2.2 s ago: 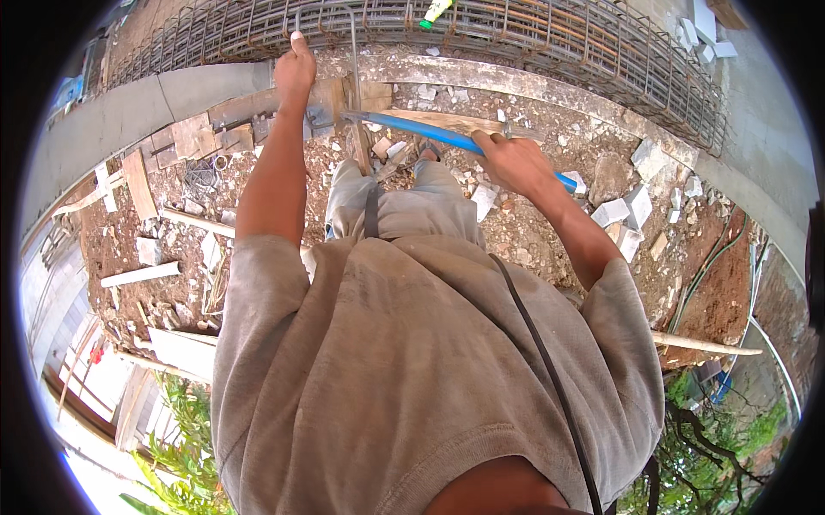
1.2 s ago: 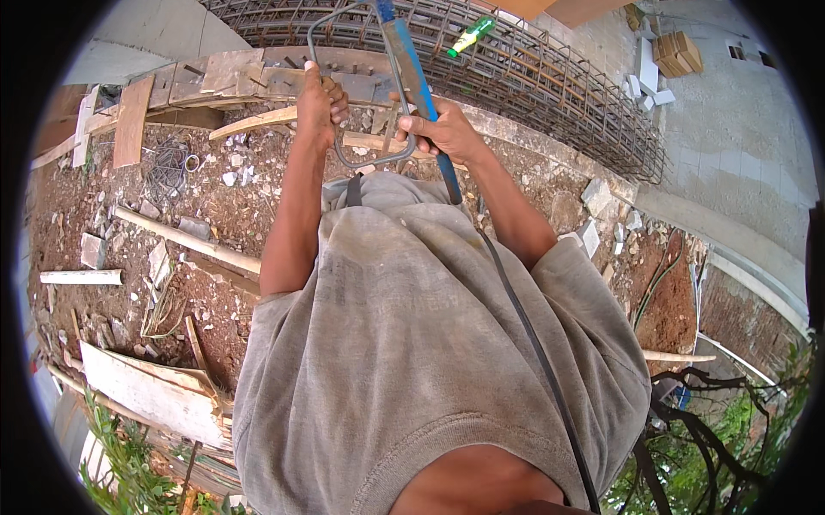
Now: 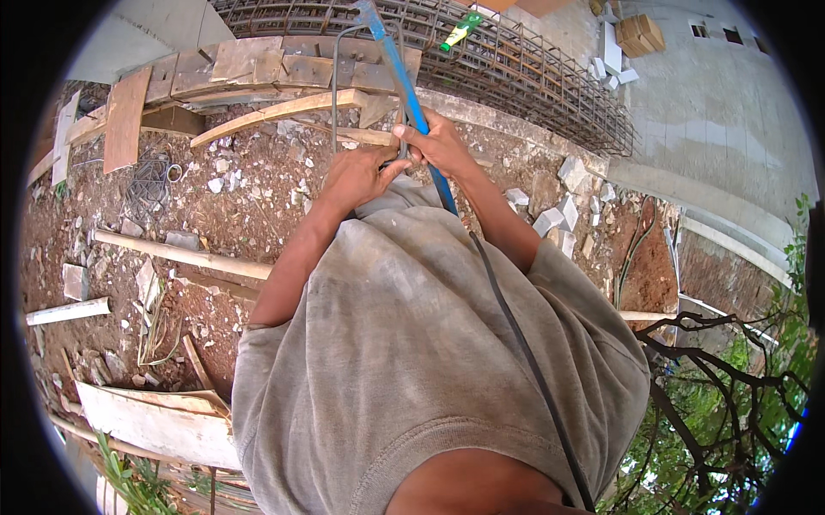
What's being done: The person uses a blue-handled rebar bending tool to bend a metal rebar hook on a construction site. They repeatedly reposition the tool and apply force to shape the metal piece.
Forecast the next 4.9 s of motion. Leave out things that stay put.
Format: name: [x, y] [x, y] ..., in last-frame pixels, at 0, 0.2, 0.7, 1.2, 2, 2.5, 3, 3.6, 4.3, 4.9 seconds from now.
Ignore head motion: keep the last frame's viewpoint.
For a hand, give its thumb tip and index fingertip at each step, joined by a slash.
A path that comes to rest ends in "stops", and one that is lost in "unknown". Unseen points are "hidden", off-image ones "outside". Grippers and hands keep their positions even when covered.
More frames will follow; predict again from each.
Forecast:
blue-handled rebar bending tool: [412, 103] [412, 102] [401, 109] [328, 88] [344, 72] [369, 63] [422, 93] [440, 121] [403, 148] [403, 152]
rectangular bent rebar stirrup: [369, 93] [373, 89] [364, 122] [289, 121] [317, 111] [326, 124] [363, 124] [374, 92] [359, 97] [362, 100]
left hand: [411, 167]/[396, 153] [404, 169]/[386, 152] [366, 141]/[373, 174] [263, 94]/[276, 137] [263, 58]/[290, 77] [278, 65]/[290, 83] [343, 112]/[339, 127] [388, 130]/[363, 135] [321, 81]/[303, 76] [325, 74]/[280, 87]
right hand: [398, 128]/[401, 127] [399, 126]/[399, 121] [380, 119]/[387, 122] [318, 141]/[332, 117] [322, 98]/[322, 85] [342, 75]/[359, 69] [398, 83]/[406, 77] [427, 95]/[431, 99] [401, 119]/[399, 122] [399, 125]/[395, 128]

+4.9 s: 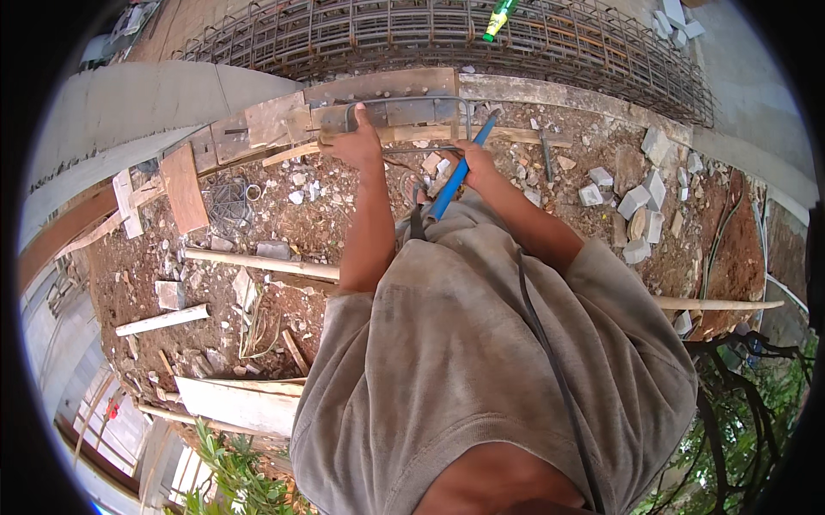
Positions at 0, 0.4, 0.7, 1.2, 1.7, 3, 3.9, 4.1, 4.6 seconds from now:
blue-handled rebar bending tool: [463, 166] [453, 155] [441, 161] [455, 163] [456, 155] [505, 153] [539, 185] [522, 187] [518, 152]
rectangular bent rebar stirrup: [407, 124] [388, 119] [385, 119] [391, 120] [388, 125] [403, 125] [394, 122] [397, 120] [402, 126]
left hand: [360, 109]/[320, 131] [328, 127]/[328, 134] [331, 111]/[318, 114] [291, 88]/[316, 77] [314, 75]/[312, 79] [316, 68]/[319, 76] [307, 68]/[314, 80] [308, 66]/[319, 76] [316, 65]/[322, 73]
right hand: [453, 138]/[451, 141] [437, 133]/[433, 137] [431, 133]/[429, 138] [444, 137]/[440, 142] [437, 138]/[437, 143] [474, 134]/[483, 143] [522, 165]/[520, 172] [498, 160]/[500, 171] [490, 144]/[495, 154]

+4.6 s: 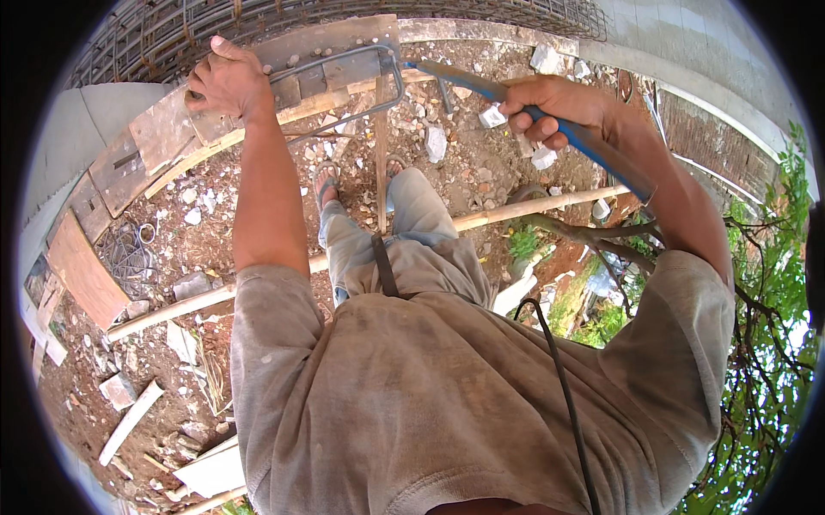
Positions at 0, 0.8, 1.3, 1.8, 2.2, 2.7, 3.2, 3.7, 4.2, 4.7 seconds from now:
blue-handled rebar bending tool: [535, 113] [478, 156] [459, 173] [490, 154] [481, 159] [499, 153] [506, 115] [513, 44] [461, 6] [416, 24]
rectangular bent rebar stirrup: [327, 95] [319, 100] [317, 101] [313, 97] [316, 94] [318, 93] [341, 114] [431, 137] [359, 50] [335, 57]
left hand: [218, 40]/[220, 53] [203, 53]/[220, 67] [194, 60]/[219, 71] [197, 56]/[217, 66] [204, 55]/[223, 62] [274, 150]/[303, 146] [241, 225]/[281, 183] [326, 265]/[329, 181] [274, 2]/[291, 48] [255, 31]/[271, 49]
right hand: [503, 106]/[504, 115] [473, 172]/[463, 139] [459, 187]/[459, 151] [472, 150]/[465, 151] [471, 174]/[469, 171] [491, 147]/[474, 146] [524, 141]/[522, 124] [510, 92]/[492, 61] [429, 35]/[433, 19] [397, 55]/[376, 35]

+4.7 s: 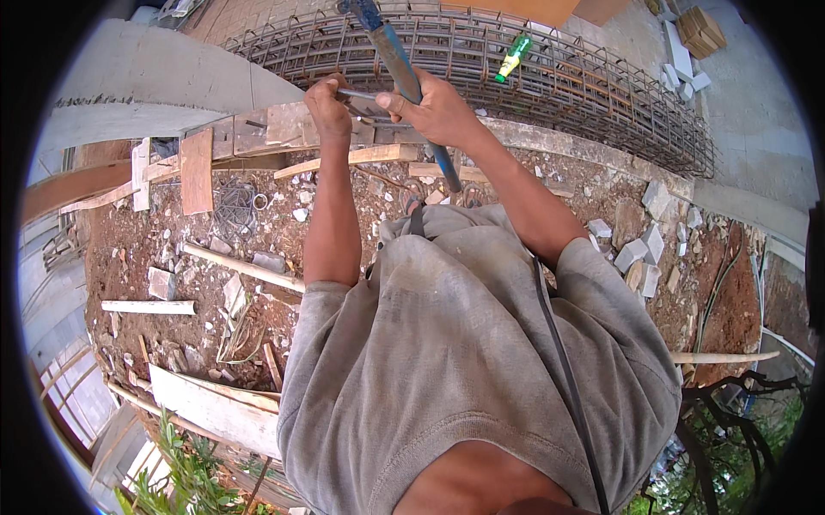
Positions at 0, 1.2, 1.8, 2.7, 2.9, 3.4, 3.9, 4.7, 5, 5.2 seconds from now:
blue-handled rebar bending tool: [410, 88] [450, 91] [452, 87] [462, 121] [460, 124] [579, 86] [560, 73] [509, 58] [553, 79] [549, 145]
rectangular bent rebar stirrup: [374, 108] [387, 105] [393, 113] [388, 118] [389, 119] [399, 121] [400, 122] [399, 124] [401, 120] [403, 106]
left hand: [329, 80]/[341, 94] [295, 102]/[335, 109] [333, 107]/[342, 124] [282, 114]/[322, 118] [283, 109]/[319, 117] [308, 100]/[329, 125] [303, 100]/[327, 121] [307, 99]/[326, 123] [300, 95]/[326, 113] [308, 70]/[330, 94]
right hand: [379, 103]/[393, 95] [436, 105]/[444, 91] [424, 98]/[437, 90] [437, 115]/[439, 124] [435, 117]/[439, 122] [583, 53]/[568, 64] [505, 94]/[508, 84] [469, 94]/[486, 84] [487, 101]/[503, 94] [500, 122]/[515, 125]

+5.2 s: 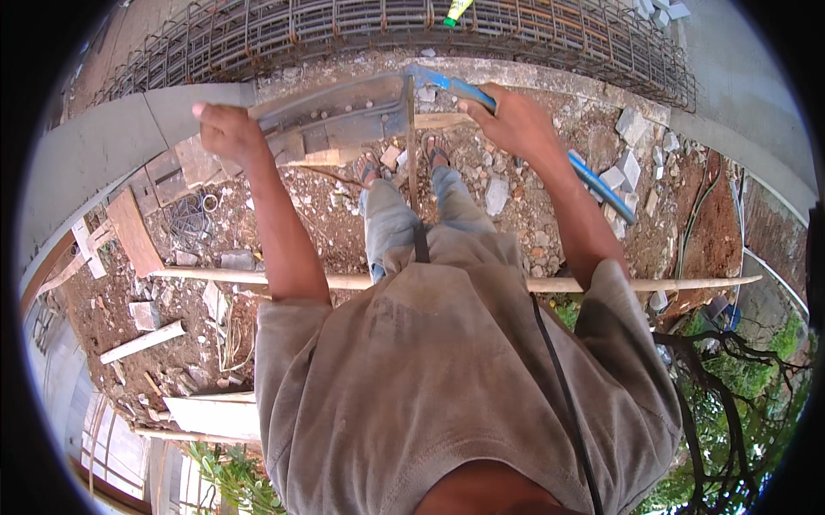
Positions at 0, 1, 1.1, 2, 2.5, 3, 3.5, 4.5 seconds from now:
blue-handled rebar bending tool: [528, 129] [459, 24] [448, 22] [383, 34] [418, 78] [416, 124] [416, 119] [366, 147]
rectangular bent rebar stirrup: [330, 107] [323, 129] [325, 129] [330, 133] stops
left hand: [195, 106]/[233, 121] [216, 143]/[241, 162] [214, 143]/[240, 161] [186, 175]/[236, 148] [180, 171]/[229, 147] [179, 169]/[222, 151] [186, 164]/[232, 149] [184, 171]/[219, 146]
right hand: [462, 105]/[481, 100] outside unknown

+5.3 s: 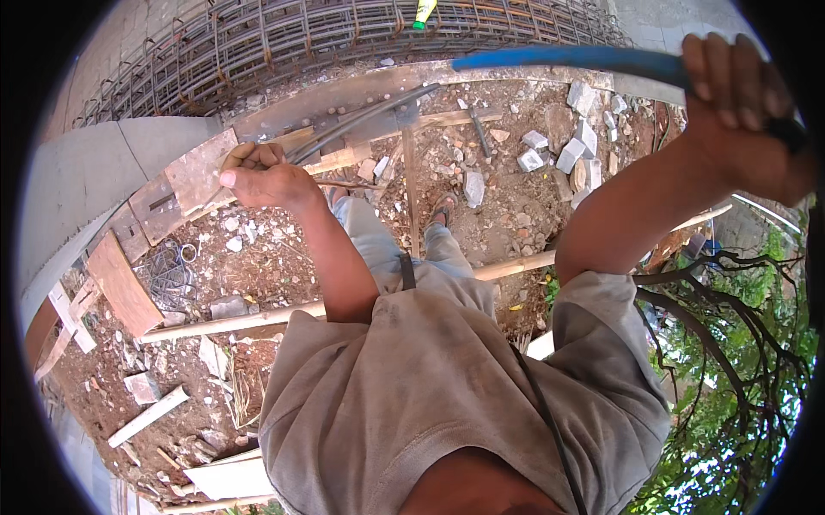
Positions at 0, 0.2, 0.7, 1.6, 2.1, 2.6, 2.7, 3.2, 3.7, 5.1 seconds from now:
blue-handled rebar bending tool: [495, 98] [498, 98] [492, 118] outside [475, 133] [504, 176] [517, 179] [527, 133] [514, 149] [524, 146]
rectangular bent rebar stirrup: [358, 121] [378, 114] [356, 107] [346, 120] [337, 189] [475, 243] [481, 242] [468, 196] [409, 173] [430, 147]
left hand: [215, 179]/[252, 145] [224, 167]/[271, 134] [161, 206]/[223, 148] [313, 139]/[371, 85] [250, 220]/[388, 152] [475, 285]/[491, 191] [487, 282]/[501, 195] [392, 225]/[491, 142] [370, 181]/[364, 166] [317, 228]/[318, 194]

